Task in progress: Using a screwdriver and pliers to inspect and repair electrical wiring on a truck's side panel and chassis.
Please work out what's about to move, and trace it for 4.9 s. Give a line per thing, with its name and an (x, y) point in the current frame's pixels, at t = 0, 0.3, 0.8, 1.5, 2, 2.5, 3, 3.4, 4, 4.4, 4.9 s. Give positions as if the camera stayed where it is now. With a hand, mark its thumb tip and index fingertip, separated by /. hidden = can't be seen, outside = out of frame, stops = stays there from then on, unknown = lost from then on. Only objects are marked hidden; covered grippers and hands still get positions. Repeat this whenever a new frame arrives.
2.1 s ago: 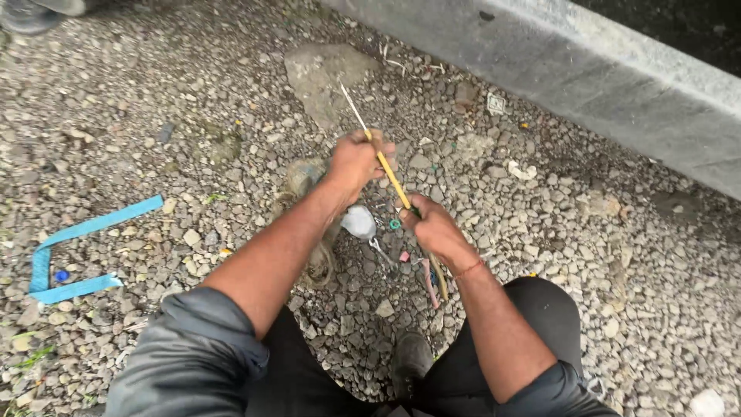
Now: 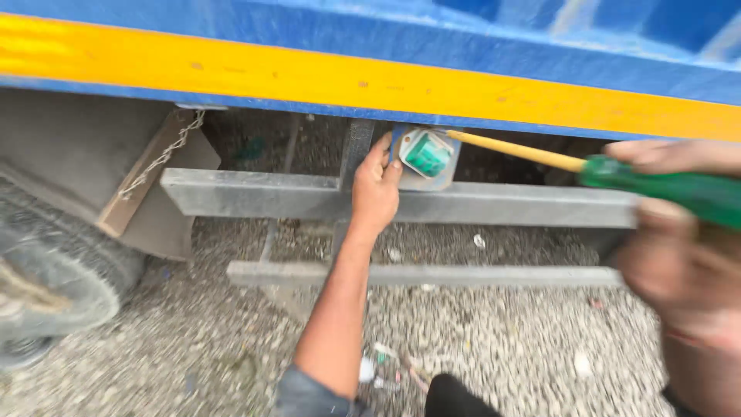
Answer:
screwdriver with green handle and yellow shaft: (562, 161) (537, 180) (474, 238) (438, 238) (427, 226) (429, 230) (435, 238) (426, 214) (428, 216) (422, 217) (426, 222)
left hand: (400, 162)/(398, 134) (410, 158)/(393, 139) (426, 162)/(385, 140) (425, 150)/(389, 122) (418, 144)/(384, 113) (411, 143)/(376, 114) (406, 149)/(372, 120) (409, 156)/(384, 126) (415, 155)/(389, 127) (412, 151)/(386, 127) (416, 149)/(386, 128)
right hand: (654, 197)/(734, 165) (578, 219)/(667, 200) (491, 313)/(526, 282) (460, 307)/(476, 288) (448, 302)/(465, 279) (454, 301)/(469, 280) (466, 307)/(478, 282) (452, 280)/(467, 259) (455, 288)/(466, 259) (448, 287)/(455, 257) (448, 279)/(462, 246)

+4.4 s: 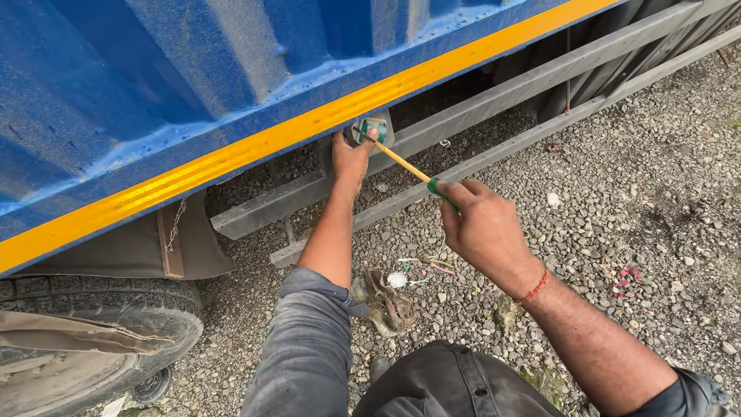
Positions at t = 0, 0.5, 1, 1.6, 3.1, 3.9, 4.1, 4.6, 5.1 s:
screwdriver with green handle and yellow shaft: (417, 173) (416, 175) (419, 175) (415, 172) (430, 173) (435, 179) (434, 186) (431, 180) (436, 176)
left hand: (378, 131)/(350, 118) (380, 129)/(350, 119) (383, 128)/(353, 116) (388, 127)/(357, 112) (387, 139)/(399, 133) stops
right hand: (442, 201)/(439, 187) (438, 200)/(438, 182) (441, 197)/(440, 182) (448, 215)/(434, 179) (454, 203)/(446, 181) (462, 206)/(454, 185) (465, 204)/(449, 195) (450, 210)/(443, 183) (459, 204)/(453, 174)

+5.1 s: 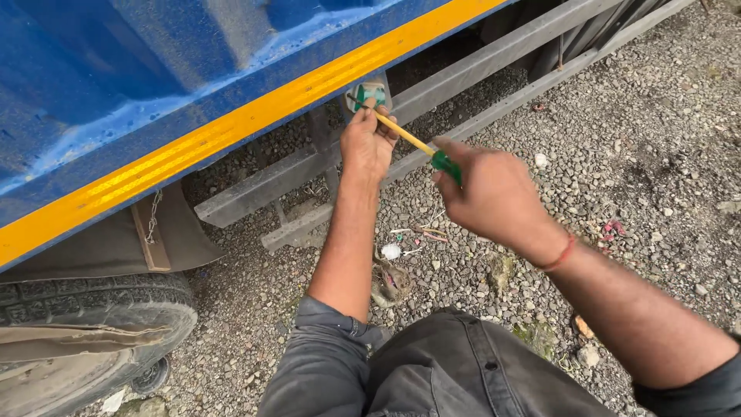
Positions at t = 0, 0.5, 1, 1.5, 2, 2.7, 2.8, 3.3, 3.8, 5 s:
screwdriver with green handle and yellow shaft: (420, 144) (413, 148) (413, 149) (411, 151) (421, 149) (426, 167) (426, 163) (424, 161) (422, 158) (421, 148)
left hand: (369, 110)/(375, 98) (376, 101)/(380, 111) (372, 106)/(384, 105) (377, 109)/(382, 118) (377, 105)/(382, 106) (383, 117)/(377, 107) (383, 117)/(373, 105) (380, 114)/(385, 106) (377, 117)/(379, 105) (377, 103)/(382, 110)
right hand: (448, 172)/(440, 140) (445, 183)/(433, 149) (440, 187)/(432, 149) (442, 188)/(435, 150) (452, 180)/(441, 158) (454, 202)/(441, 178) (457, 199)/(442, 175) (461, 187)/(439, 177) (448, 196)/(442, 177) (461, 181)/(444, 150)

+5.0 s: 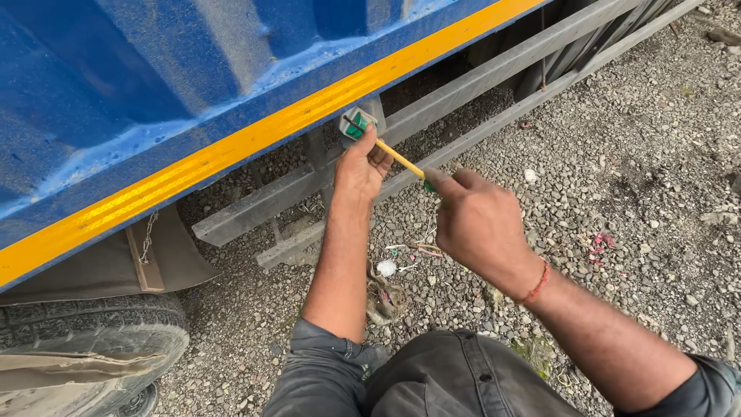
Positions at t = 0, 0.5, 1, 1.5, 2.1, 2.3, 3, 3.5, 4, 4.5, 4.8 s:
right hand: (450, 196)/(433, 167) (451, 202)/(428, 176) (438, 209)/(435, 183) (445, 203)/(434, 187) (447, 207)/(440, 191) (459, 199)/(444, 186) (459, 191)/(439, 184) (441, 201)/(443, 164) (438, 204)/(430, 177) (440, 205)/(438, 179) (440, 223)/(441, 193)

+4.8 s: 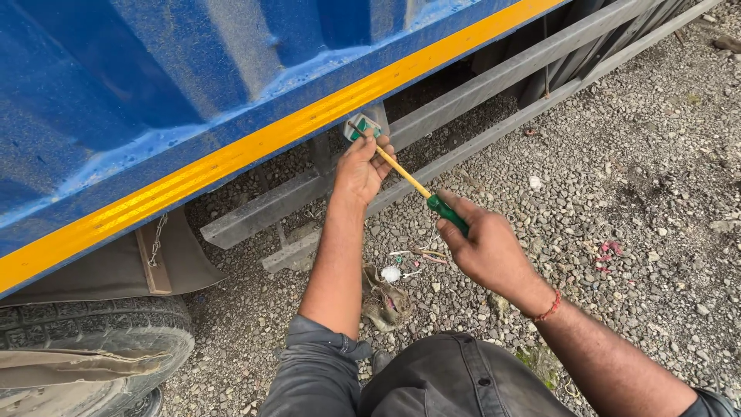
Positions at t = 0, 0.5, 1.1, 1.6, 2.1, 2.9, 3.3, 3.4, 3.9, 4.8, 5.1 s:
screwdriver with green handle and yellow shaft: (416, 184) (418, 184) (415, 183) (411, 177) (422, 192) (422, 188) (425, 187) (424, 186) (424, 179) (377, 218) (371, 207)
left hand: (370, 139)/(376, 130) (370, 138)/(373, 128) (368, 137)/(373, 127) (366, 138)/(373, 139) (373, 143)/(377, 131) (374, 144)/(379, 136) (372, 146)/(377, 138) (372, 146)/(377, 138) (372, 141)/(379, 146) (360, 167)/(362, 164) (356, 161)/(358, 153)
right hand: (440, 227)/(441, 197) (450, 222)/(442, 199) (440, 219)/(439, 194) (440, 208)/(442, 182) (467, 226)/(445, 217) (469, 212)/(451, 217) (471, 207)/(453, 214) (470, 205)/(454, 214) (452, 204)/(452, 186) (356, 126)/(364, 125) (358, 118)/(365, 121)

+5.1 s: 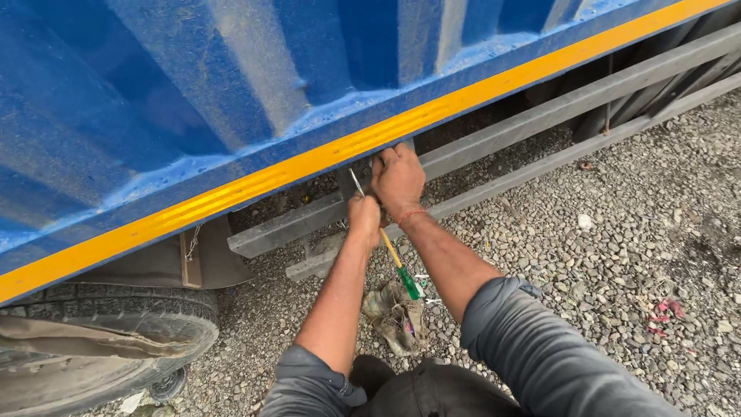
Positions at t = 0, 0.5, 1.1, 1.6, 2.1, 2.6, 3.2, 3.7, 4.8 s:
screwdriver with green handle and yellow shaft: (388, 243) (367, 224) (377, 236) (430, 213) (432, 207) (432, 208) (423, 205) (429, 212) (429, 222)
left hand: (376, 197)/(379, 189) (370, 178)/(376, 164) (374, 169)/(382, 172) (385, 163)/(395, 159) (385, 162)/(395, 157) (384, 162)/(394, 157) (378, 161)/(391, 159) (383, 162)/(393, 161) (384, 163)/(396, 162)
right hand: (376, 160)/(383, 162) (367, 147)/(375, 149) (378, 216)/(385, 208) (449, 252)/(457, 238) (458, 240)/(463, 230) (462, 239)/(468, 227) (437, 244)/(447, 227) (448, 250)/(464, 240) (446, 269)/(459, 250)

